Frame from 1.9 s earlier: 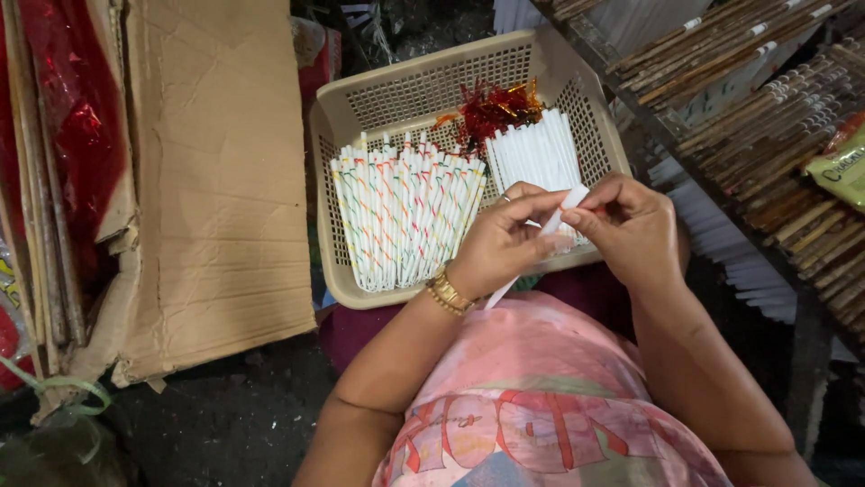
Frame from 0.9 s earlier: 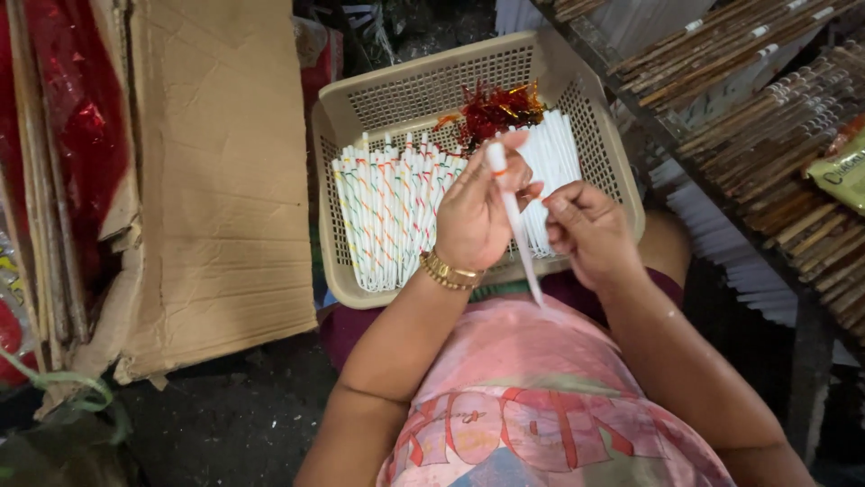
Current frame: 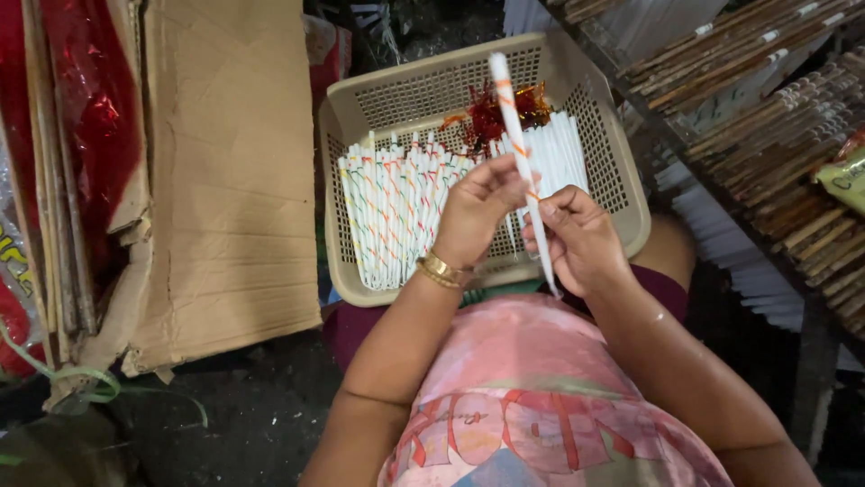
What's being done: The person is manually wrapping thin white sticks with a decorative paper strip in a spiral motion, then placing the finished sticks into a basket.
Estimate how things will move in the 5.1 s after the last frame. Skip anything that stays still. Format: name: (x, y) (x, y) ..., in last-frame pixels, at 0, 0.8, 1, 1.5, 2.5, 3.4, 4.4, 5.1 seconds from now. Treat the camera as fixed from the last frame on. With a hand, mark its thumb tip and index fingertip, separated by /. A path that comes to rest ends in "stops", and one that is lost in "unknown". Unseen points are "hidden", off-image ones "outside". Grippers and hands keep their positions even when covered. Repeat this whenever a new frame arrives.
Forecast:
thin white stick: (524, 173) (497, 158) (477, 164) (474, 178) (466, 187) (443, 153) hidden hidden
orange decorative strip: (520, 152) (491, 143) (462, 153) (463, 173) (456, 184) (430, 137) hidden hidden
left hand: (526, 188)/(521, 157) (539, 216)/(528, 161) (526, 206)/(513, 154) (532, 213)/(511, 158) (535, 214)/(494, 155) (480, 199)/(475, 168) (458, 155)/(456, 154) (541, 226)/(541, 217)
right hand: (546, 208)/(547, 212) (545, 208)/(548, 211) (556, 207)/(556, 209) (541, 218)/(542, 202) (546, 216)/(544, 212) (595, 186)/(587, 185) (577, 206)/(570, 197) (539, 217)/(541, 204)

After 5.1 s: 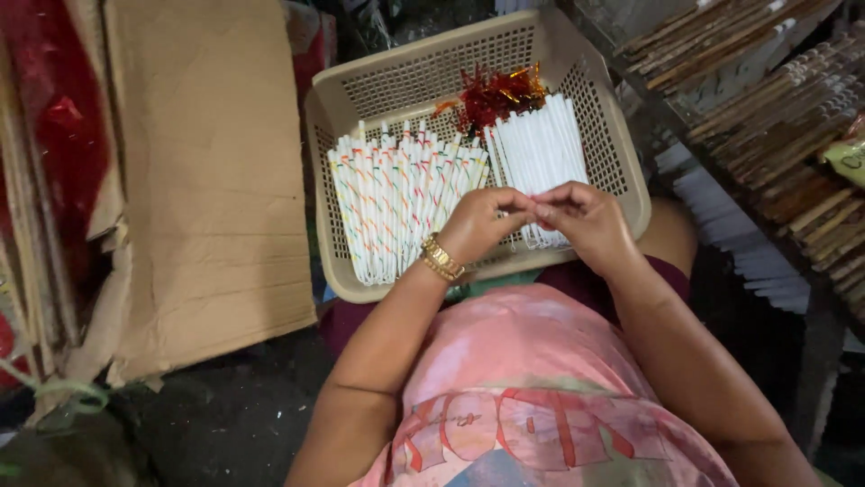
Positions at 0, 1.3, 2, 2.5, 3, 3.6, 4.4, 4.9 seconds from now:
red decorative strip: (531, 206) (541, 178) (519, 191) (522, 175) hidden hidden hidden hidden
left hand: (539, 218)/(539, 208) (446, 168)/(450, 166) (446, 164)/(445, 159) (325, 152)/(326, 148) (353, 175)/(376, 164) (577, 251)/(571, 249) (562, 272)/(570, 264) (501, 167)/(499, 162)
right hand: (537, 208)/(540, 194) (601, 188)/(612, 152) (552, 197)/(549, 193) (750, 184)/(730, 188) unknown

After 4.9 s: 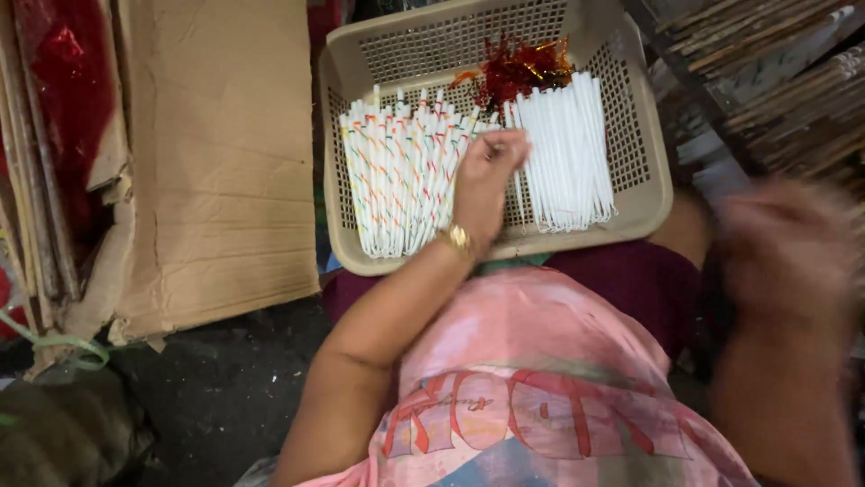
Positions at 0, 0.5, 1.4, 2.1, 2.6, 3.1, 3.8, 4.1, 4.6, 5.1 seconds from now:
thin white stick: (515, 169) (510, 147) (534, 226) (554, 223) (544, 243) (539, 235) (529, 236) (512, 194) (531, 164) (510, 125)
red decorative strip: hidden hidden (598, 221) (618, 204) (605, 212) (590, 187) (573, 184) (535, 179) (531, 157) (514, 145)
left hand: (525, 145)/(523, 140) (525, 190)/(510, 155) (557, 199)/(574, 139) (575, 212)/(580, 177) (560, 205)/(577, 191) (556, 195)/(580, 164) (551, 189)/(568, 159) (500, 138)/(535, 111) (549, 181)/(542, 151) (508, 158)/(508, 115)
right hand: (741, 234)/(729, 210) outside (584, 223)/(589, 213) (589, 198)/(598, 191) (577, 214)/(588, 206) (597, 195)/(600, 195) (586, 190)/(581, 190) (561, 197)/(552, 200) (550, 193)/(552, 196) (532, 206)/(533, 209)

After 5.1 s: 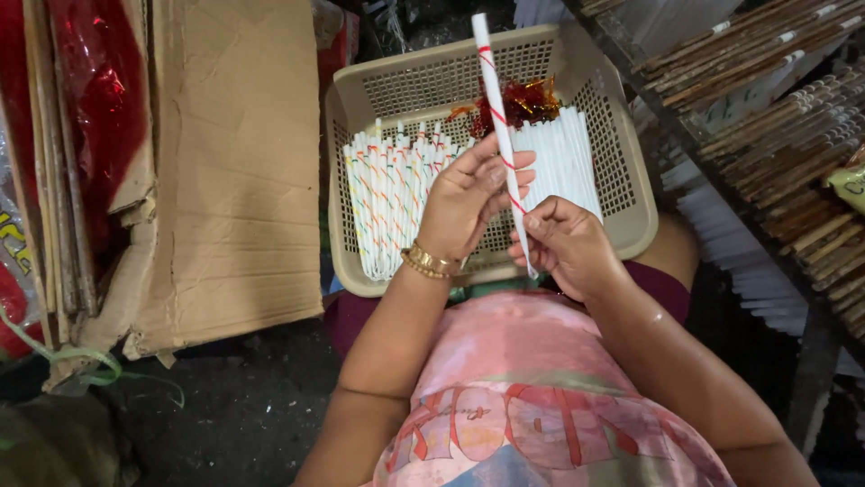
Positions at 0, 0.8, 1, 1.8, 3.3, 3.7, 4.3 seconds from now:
thin white stick: (504, 143) (483, 130) (461, 141) (450, 148) hidden hidden hidden
red decorative strip: (508, 162) (504, 161) (484, 162) (475, 170) hidden hidden hidden
left hand: (503, 173)/(502, 135) (542, 212)/(530, 155) (541, 216)/(522, 153) (536, 213)/(491, 140) (494, 214)/(490, 182) (509, 202)/(514, 201) (478, 172)/(473, 149)
right hand: (527, 218)/(528, 221) (554, 206)/(563, 210) (556, 208)/(557, 213) (543, 216)/(552, 225) (744, 188)/(722, 187) unknown

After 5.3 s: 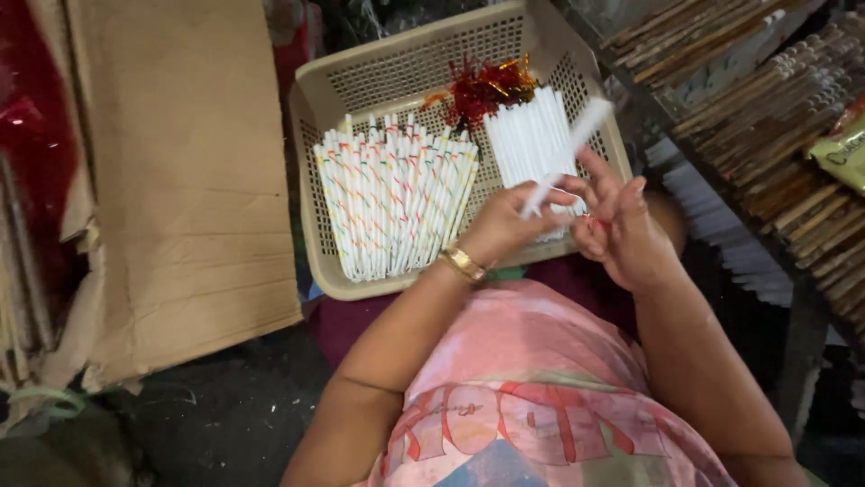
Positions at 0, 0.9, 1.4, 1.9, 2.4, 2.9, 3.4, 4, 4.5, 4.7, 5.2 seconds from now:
thin white stick: (561, 162) (479, 161) (511, 215) (508, 236) (515, 220) (503, 236) (472, 212) (482, 162) (473, 121) (476, 111) (421, 112)
red decorative strip: hidden (559, 192) (557, 198) (576, 201) (541, 200) (539, 185) (496, 192) (478, 137) (475, 133) (477, 118) (444, 136)
left hand: (563, 221)/(565, 203) (499, 175)/(507, 158) (520, 197)/(525, 159) (526, 206)/(526, 178) (539, 223)/(536, 175) (520, 196)/(533, 165) (444, 142)/(478, 116) (479, 152)/(478, 123) (496, 184)/(479, 133) (489, 182)/(483, 135) (503, 196)/(476, 133)
right hand: (644, 176)/(578, 148) (568, 192)/(568, 185) (543, 196)/(547, 191) (539, 196)/(548, 188) (536, 201)/(550, 191) (552, 182)/(549, 182) (519, 198)/(514, 202) (511, 200)/(510, 203) (504, 203)/(505, 206) (504, 201)/(508, 204) (525, 190)/(523, 191)

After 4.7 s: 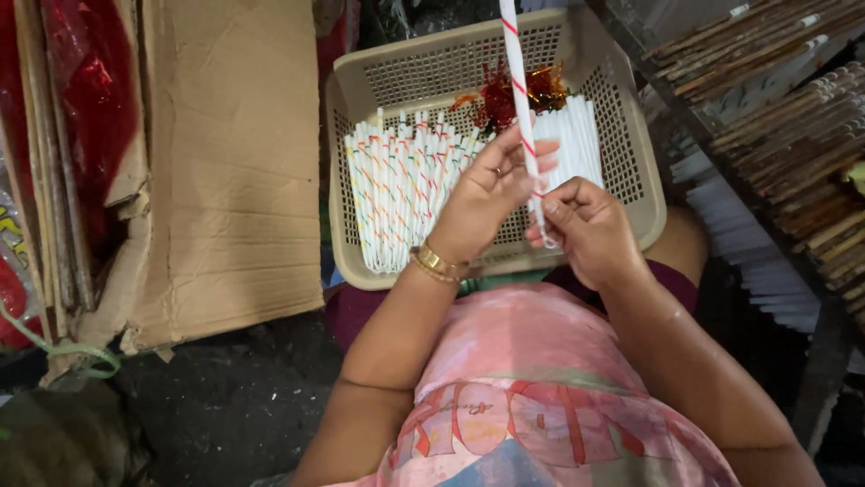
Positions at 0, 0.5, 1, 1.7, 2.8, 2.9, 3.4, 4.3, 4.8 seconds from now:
thin white stick: (523, 108) (467, 106) (453, 136) (440, 169) (386, 156) hidden hidden hidden hidden
thin white stick: hidden hidden hidden hidden hidden hidden hidden (551, 182) (570, 202)
red decorative strip: (523, 115) (487, 130) (477, 154) (465, 177) hidden hidden (798, 179) (604, 177) (601, 201)
left hand: (531, 179)/(528, 132) (543, 194)/(522, 130) (550, 202)/(517, 128) (547, 210)/(500, 127) (420, 207)/(401, 174) (412, 222)/(376, 189) (535, 216)/(517, 174) (536, 187)/(548, 185) (573, 214)/(573, 171)
right hand: (542, 200)/(544, 203) (563, 190)/(559, 192) (569, 194)/(582, 197) (560, 208)/(573, 221) (757, 170)/(763, 179) (812, 153)/(816, 171) (832, 167)/(807, 196) (617, 193)/(609, 174) (584, 197)/(598, 181)

